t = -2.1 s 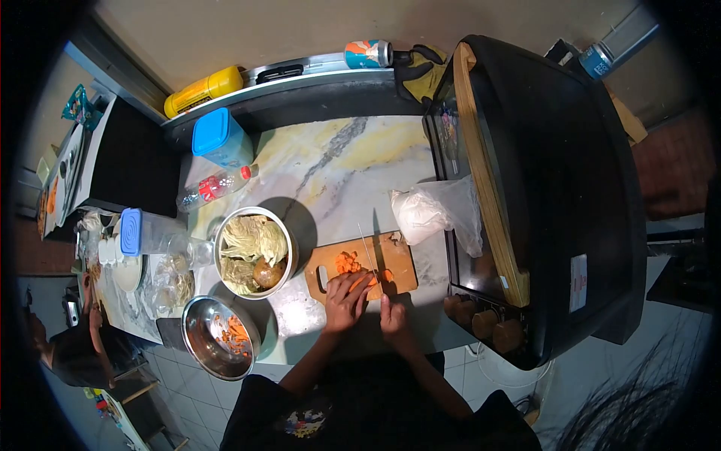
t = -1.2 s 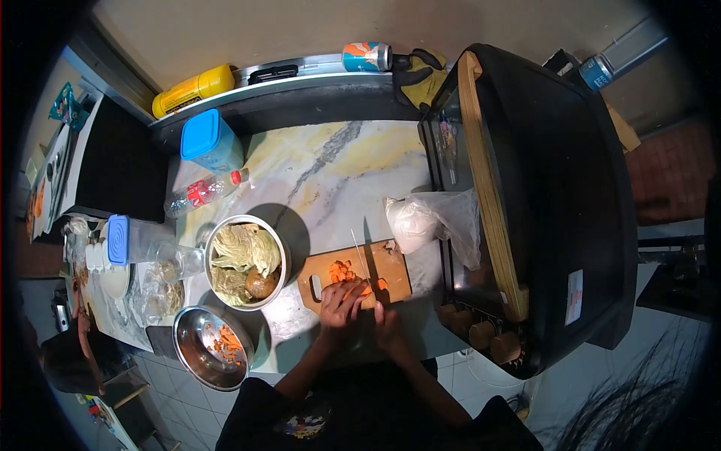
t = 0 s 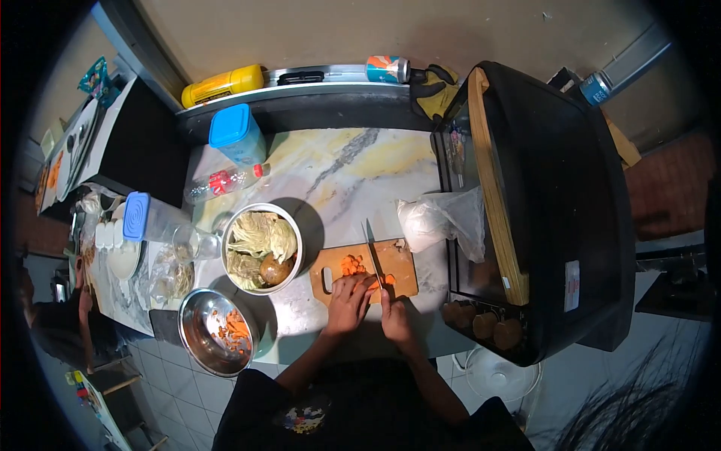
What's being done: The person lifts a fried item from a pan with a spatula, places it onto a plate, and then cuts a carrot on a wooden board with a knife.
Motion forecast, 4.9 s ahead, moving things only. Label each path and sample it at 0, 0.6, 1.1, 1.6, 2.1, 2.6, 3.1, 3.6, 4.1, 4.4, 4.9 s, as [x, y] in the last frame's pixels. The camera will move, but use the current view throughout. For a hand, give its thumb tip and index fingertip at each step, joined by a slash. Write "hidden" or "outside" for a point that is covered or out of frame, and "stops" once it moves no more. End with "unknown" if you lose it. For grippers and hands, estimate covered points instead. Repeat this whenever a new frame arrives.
kitchen knife: [373, 259] [372, 261] [375, 261] [375, 257] [390, 258] [381, 265] [376, 266] stops
left hand: [369, 292]/[371, 279] [371, 295]/[372, 279] [371, 297]/[373, 281] [377, 297]/[390, 274] [372, 298]/[373, 280] stops
right hand: [383, 294]/[384, 306] [384, 294]/[383, 321] [387, 296]/[386, 310] [387, 296]/[383, 304] [401, 293]/[396, 317] [396, 301]/[390, 326] [391, 304]/[385, 325] [383, 305]/[379, 317] [382, 306]/[381, 317] [382, 303]/[378, 317] [384, 298]/[381, 314]

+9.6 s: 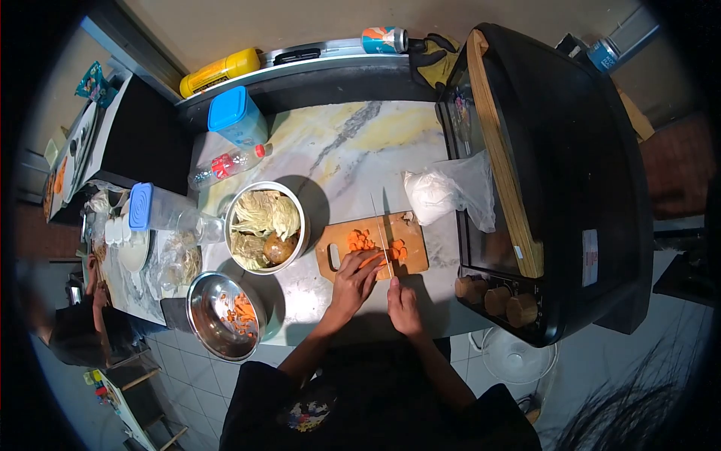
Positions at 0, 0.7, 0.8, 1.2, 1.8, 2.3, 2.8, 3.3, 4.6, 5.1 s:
right hand: [393, 280]/[389, 299] [391, 282]/[393, 295] [392, 281]/[392, 295] [391, 278]/[388, 293] [392, 277]/[392, 296] [392, 270]/[390, 290] [391, 271]/[390, 286] [390, 267]/[390, 278] [393, 277]/[390, 289] [391, 280]/[390, 276]

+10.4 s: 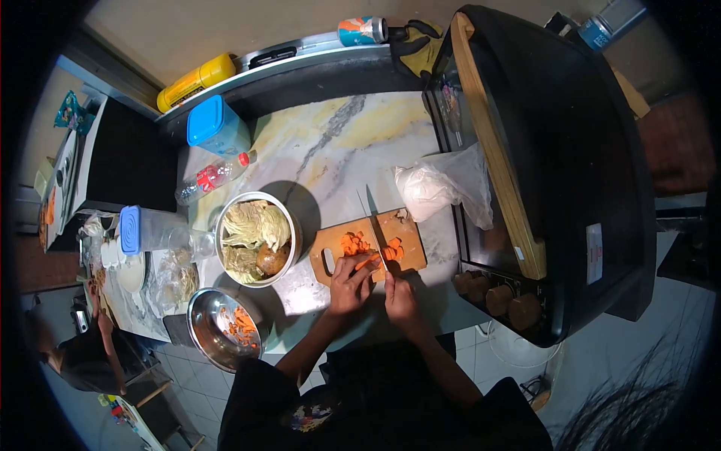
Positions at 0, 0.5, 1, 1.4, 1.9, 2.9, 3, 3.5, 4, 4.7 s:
right hand: [388, 277]/[388, 287] [387, 277]/[390, 285] [386, 273]/[385, 279] [389, 276]/[389, 288] [390, 277]/[389, 288] [386, 288]/[393, 279] [385, 288]/[391, 281] [380, 291]/[387, 289] [380, 290]/[392, 284] [381, 285]/[390, 284]

